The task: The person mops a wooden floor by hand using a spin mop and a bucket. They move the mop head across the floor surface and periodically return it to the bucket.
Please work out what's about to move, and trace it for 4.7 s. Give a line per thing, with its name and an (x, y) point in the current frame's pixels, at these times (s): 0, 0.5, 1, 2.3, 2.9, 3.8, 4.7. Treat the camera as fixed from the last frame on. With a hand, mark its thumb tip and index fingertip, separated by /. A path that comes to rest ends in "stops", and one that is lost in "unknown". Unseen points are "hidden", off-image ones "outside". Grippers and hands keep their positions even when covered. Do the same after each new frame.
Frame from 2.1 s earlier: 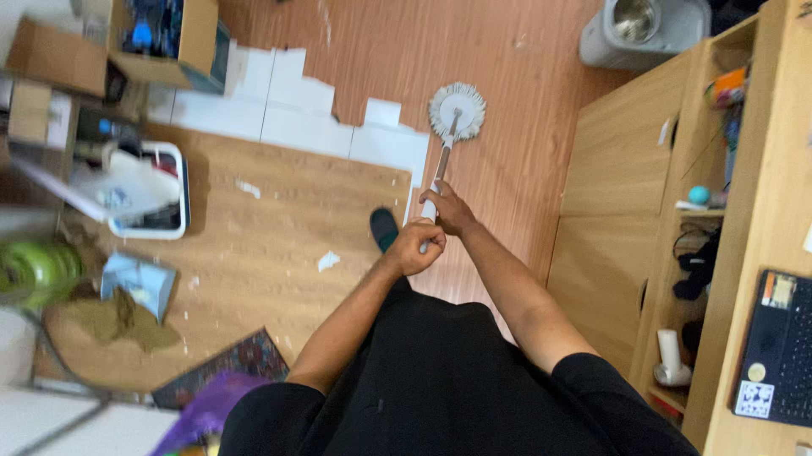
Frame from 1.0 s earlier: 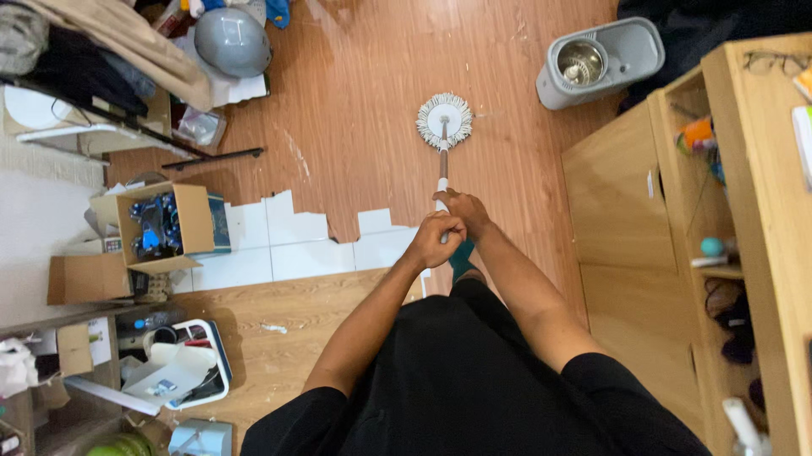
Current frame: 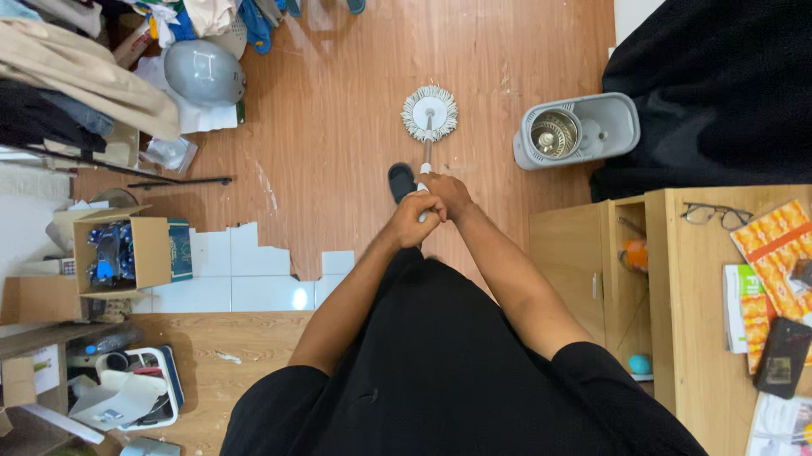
spin mop with round white head: (429, 120) outside outside outside outside outside outside
left hand: (437, 217)/(440, 217) (431, 120)/(433, 121) outside outside outside outside outside
right hand: (421, 198)/(417, 181) (418, 114)/(418, 98) (425, 12)/outside outside outside outside outside

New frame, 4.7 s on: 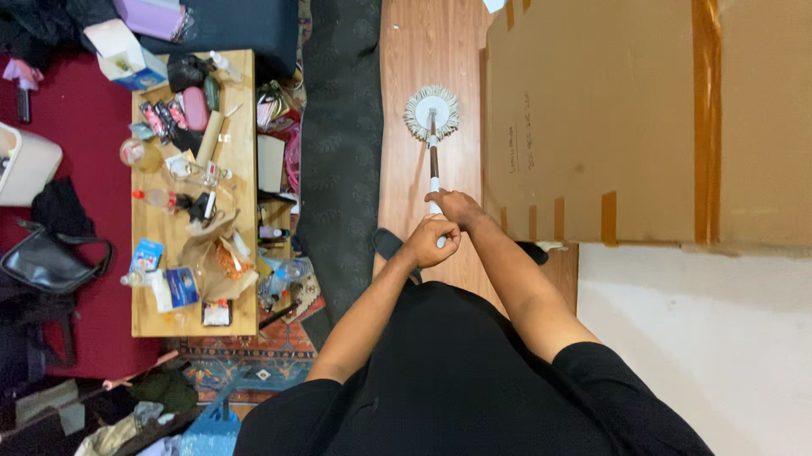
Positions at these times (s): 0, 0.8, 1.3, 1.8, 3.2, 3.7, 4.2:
spin mop with round white head: (433, 120) (455, 3) outside outside outside outside (433, 11)
left hand: (455, 242)/(452, 242) (468, 103)/(469, 99) (491, 62)/(479, 59) (454, 62)/(444, 59) (464, 104)/(457, 97) (411, 86)/(402, 81) (462, 90)/(456, 83)
right hand: (440, 213)/(428, 198) (452, 107)/(444, 86) (452, 70)/(455, 58) (422, 74)/(417, 63) (446, 98)/(449, 86) (397, 92)/(398, 79) (440, 94)/(439, 85)

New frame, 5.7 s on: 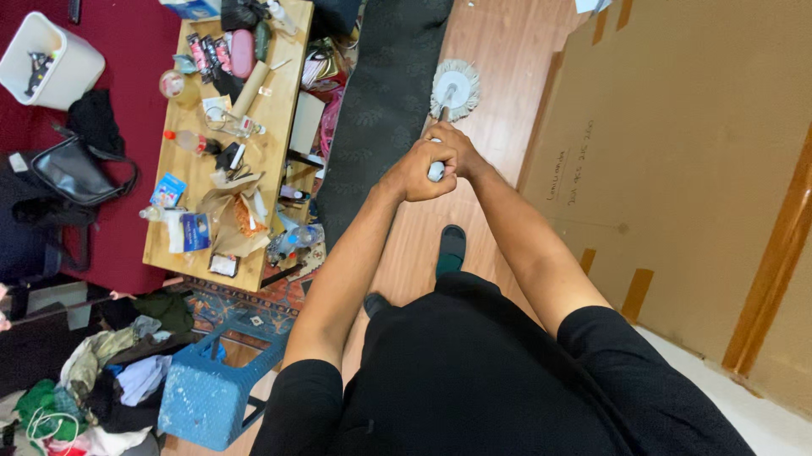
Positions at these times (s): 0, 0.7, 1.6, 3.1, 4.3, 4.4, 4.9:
spin mop with round white head: (452, 94) (492, 152) (405, 199) (490, 284) (425, 317) (443, 317) (498, 328)
left hand: (451, 177)/(443, 174) (490, 264)/(484, 255) (391, 297)/(382, 289) (485, 379)/(478, 372) (444, 419)/(436, 412) (459, 418)/(451, 411) (496, 436)/(491, 429)
right hand: (428, 164)/(427, 144) (478, 209)/(477, 198) (394, 251)/(393, 230) (466, 334)/(466, 307) (424, 362)/(425, 348) (437, 362)/(438, 347) (475, 374)/(479, 360)

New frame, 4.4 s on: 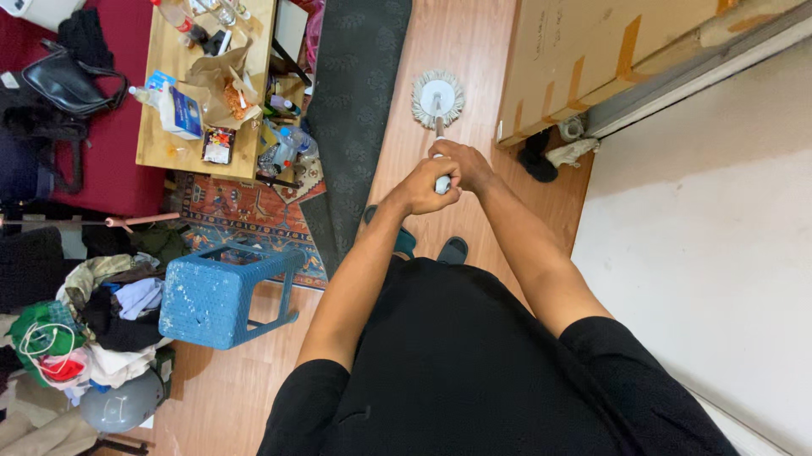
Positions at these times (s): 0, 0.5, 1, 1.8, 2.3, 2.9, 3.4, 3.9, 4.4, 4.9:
spin mop with round white head: (438, 104) (489, 107) (406, 111) (353, 149) (439, 188) (451, 220) (333, 260) (323, 296) (445, 329) (601, 368)
left hand: (458, 191)/(451, 185) (494, 202)/(488, 195) (387, 225)/(379, 218) (366, 270)/(359, 262) (448, 311)/(441, 304) (434, 367)/(424, 360) (320, 403)/(310, 400) (316, 443)/(306, 439) outside outside
right hand: (435, 175)/(434, 159) (470, 179)/(473, 163) (385, 196)/(387, 180) (363, 226)/(364, 219) (435, 258)/(436, 252) (425, 288)/(426, 282) (322, 331)/(327, 320) (327, 360)/(328, 352) (430, 382)/(431, 375) (551, 407)/(555, 398)

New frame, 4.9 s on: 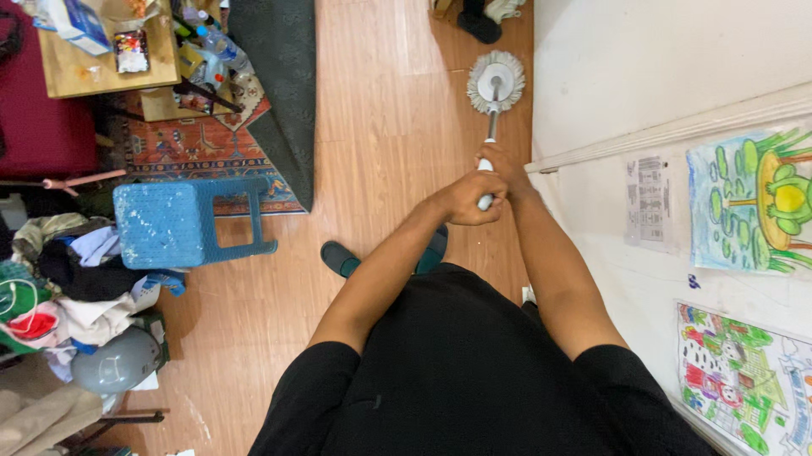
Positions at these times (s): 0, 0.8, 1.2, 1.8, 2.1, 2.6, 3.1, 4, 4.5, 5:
spin mop with round white head: (496, 89) (315, 134) (219, 170) (232, 199) (290, 198) (438, 214) (461, 226) (218, 277) (241, 286) (394, 252)
left hand: (497, 212)/(489, 205) (323, 272)/(311, 267) (234, 313)/(220, 312) (264, 332)/(254, 326) (316, 341)/(306, 333) (433, 346)/(427, 336) (443, 361)/(435, 355) (238, 429)/(226, 429) (255, 432)/(246, 431) (386, 398)/(382, 391)
right hand: (476, 168)/(479, 161) (325, 224)/(324, 213) (255, 258)/(250, 248) (275, 274)/(271, 264) (319, 273)/(319, 266) (424, 283)/(429, 273) (432, 287)/(437, 276) (257, 349)/(250, 342) (272, 350)/(269, 340) (387, 314)/(386, 301)

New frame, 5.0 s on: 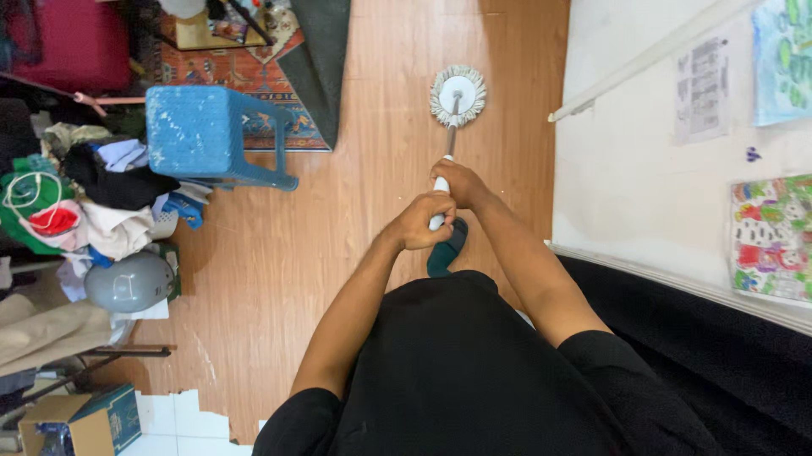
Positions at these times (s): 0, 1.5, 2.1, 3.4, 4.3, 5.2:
spin mop with round white head: (457, 101) (293, 137) (300, 165) (519, 191) (234, 286) (350, 354)
left hand: (445, 230)/(442, 223) (295, 282)/(282, 279) (315, 303)/(305, 297) (477, 330)/(470, 321) (246, 444)/(233, 441) outside
right hand: (434, 193)/(435, 180) (307, 236)/(302, 227) (328, 249)/(324, 241) (466, 266)/(472, 258) (267, 358)/(262, 347) (358, 409)/(355, 398)

